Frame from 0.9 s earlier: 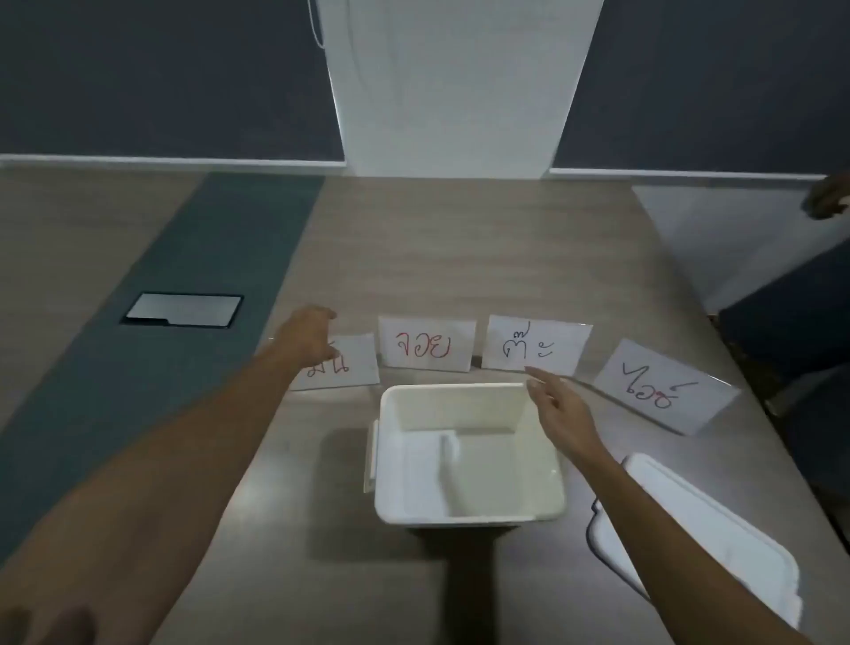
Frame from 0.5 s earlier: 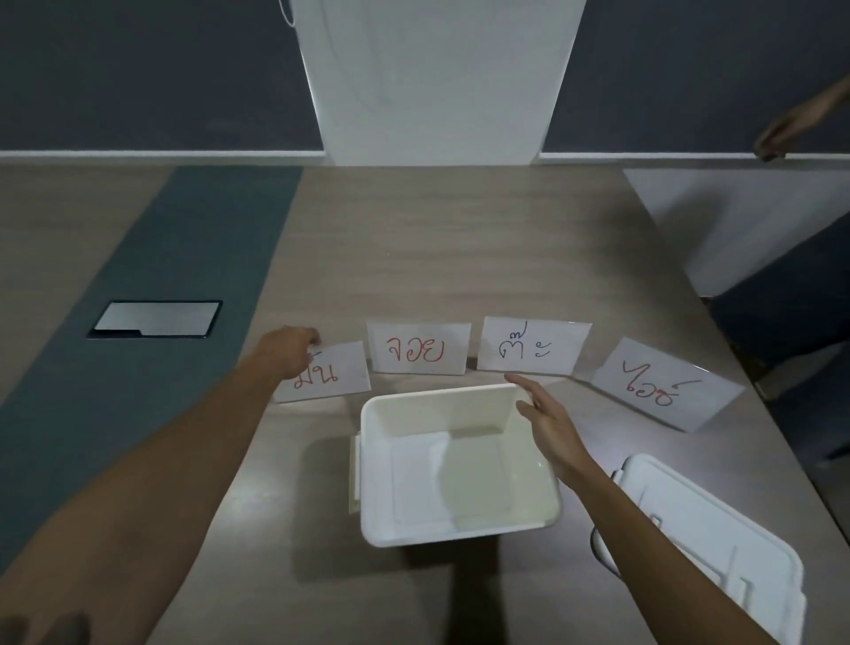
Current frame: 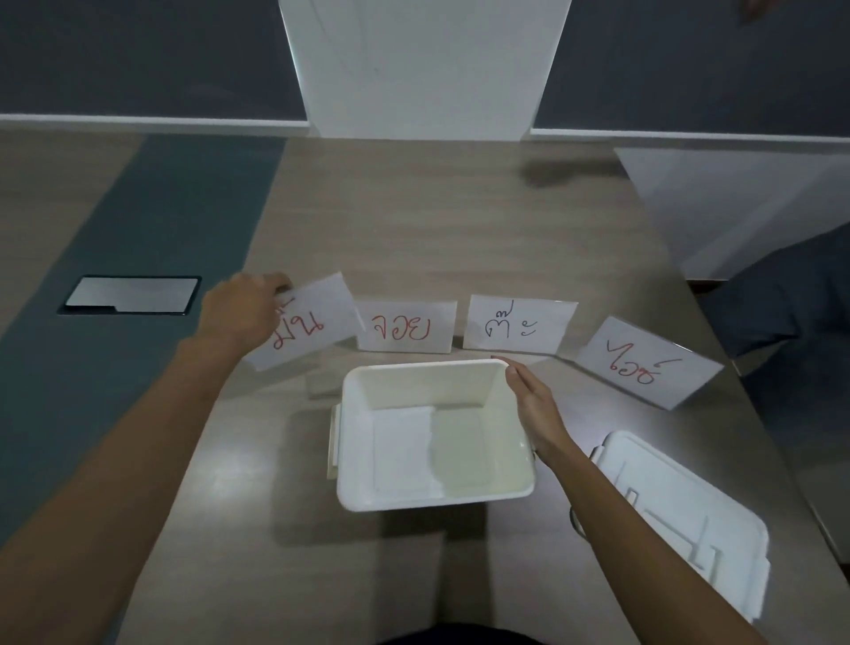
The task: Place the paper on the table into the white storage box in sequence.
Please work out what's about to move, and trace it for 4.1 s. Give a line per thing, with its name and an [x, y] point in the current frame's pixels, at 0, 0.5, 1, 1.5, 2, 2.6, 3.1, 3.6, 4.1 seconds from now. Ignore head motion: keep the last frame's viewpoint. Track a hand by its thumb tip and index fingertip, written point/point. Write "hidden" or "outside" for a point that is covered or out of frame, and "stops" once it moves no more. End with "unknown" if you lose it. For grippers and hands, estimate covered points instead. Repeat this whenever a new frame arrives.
white name card with red Thai writing (มิ้น): [300, 322] [446, 405] hidden hidden hidden hidden hidden hidden hidden
white name card with red Thai writing (จอย): [405, 326] [405, 326] [405, 326] [416, 326] [419, 282] [466, 467] hidden hidden hidden
white name card with blue Thai writing (ต๊ะ): [518, 324] [518, 324] [518, 324] [518, 324] [518, 324] [518, 324] [518, 324] [505, 311] [442, 430]
white storage box: [434, 434] [436, 436] [430, 428] [442, 426] [442, 430] [441, 420] [450, 422] [449, 421] [454, 411]
left hand: [267, 306]/[286, 288] [422, 387]/[442, 369] [461, 467]/[433, 497] [425, 317]/[416, 291] [405, 280]/[405, 271] [476, 448]/[444, 473] [404, 383]/[396, 361] [366, 386]/[362, 357] [371, 378]/[367, 352]
right hand: [509, 372]/[491, 363] [507, 370]/[492, 364] [511, 372]/[494, 363] [526, 365]/[507, 356] [526, 366]/[509, 358] [527, 365]/[510, 357] [520, 347]/[517, 323] [517, 294]/[508, 292] [451, 408]/[438, 400]

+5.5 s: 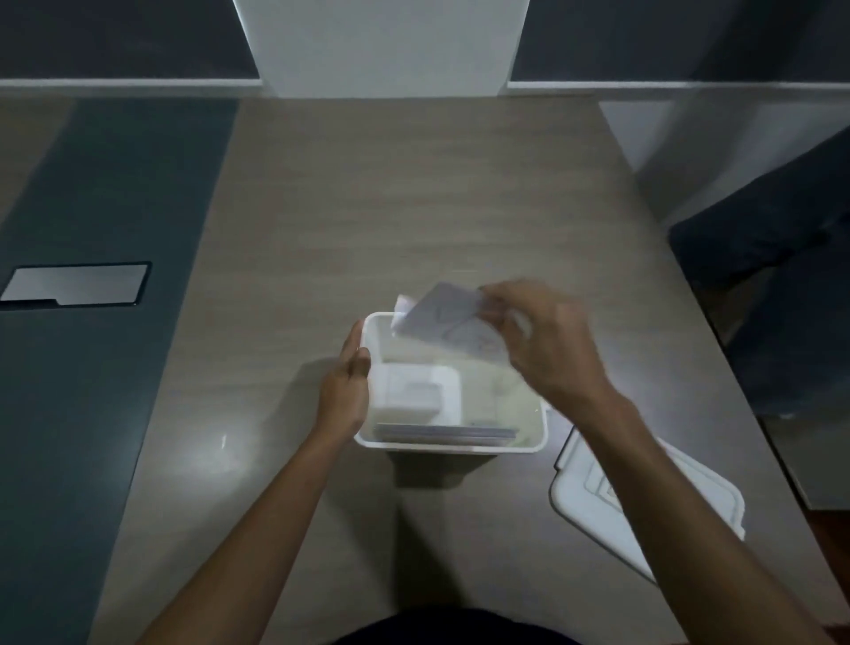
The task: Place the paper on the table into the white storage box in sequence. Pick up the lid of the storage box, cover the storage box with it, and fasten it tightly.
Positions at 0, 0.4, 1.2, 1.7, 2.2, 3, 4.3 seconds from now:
white name card with red Thai writing (ไอซ์): [465, 326] [425, 432] hidden hidden hidden hidden hidden
white storage box: [450, 384] [454, 383] [447, 388] [447, 388] [447, 388] [447, 388] [429, 375]
white storage box lid: [647, 503] [647, 503] [647, 503] [671, 510] [685, 369] [450, 384] [428, 313]
left hand: [363, 349]/[360, 320] [363, 348]/[362, 321] [655, 419]/[634, 379] [626, 468]/[582, 446] [612, 328]/[574, 304] [389, 381]/[372, 390] [349, 314]/[335, 294]
right hand: [489, 309]/[484, 293] [418, 413]/[462, 438] [736, 488]/[752, 497] [732, 536]/[729, 557] [739, 391]/[749, 407] [510, 368]/[537, 376] [490, 293]/[517, 280]

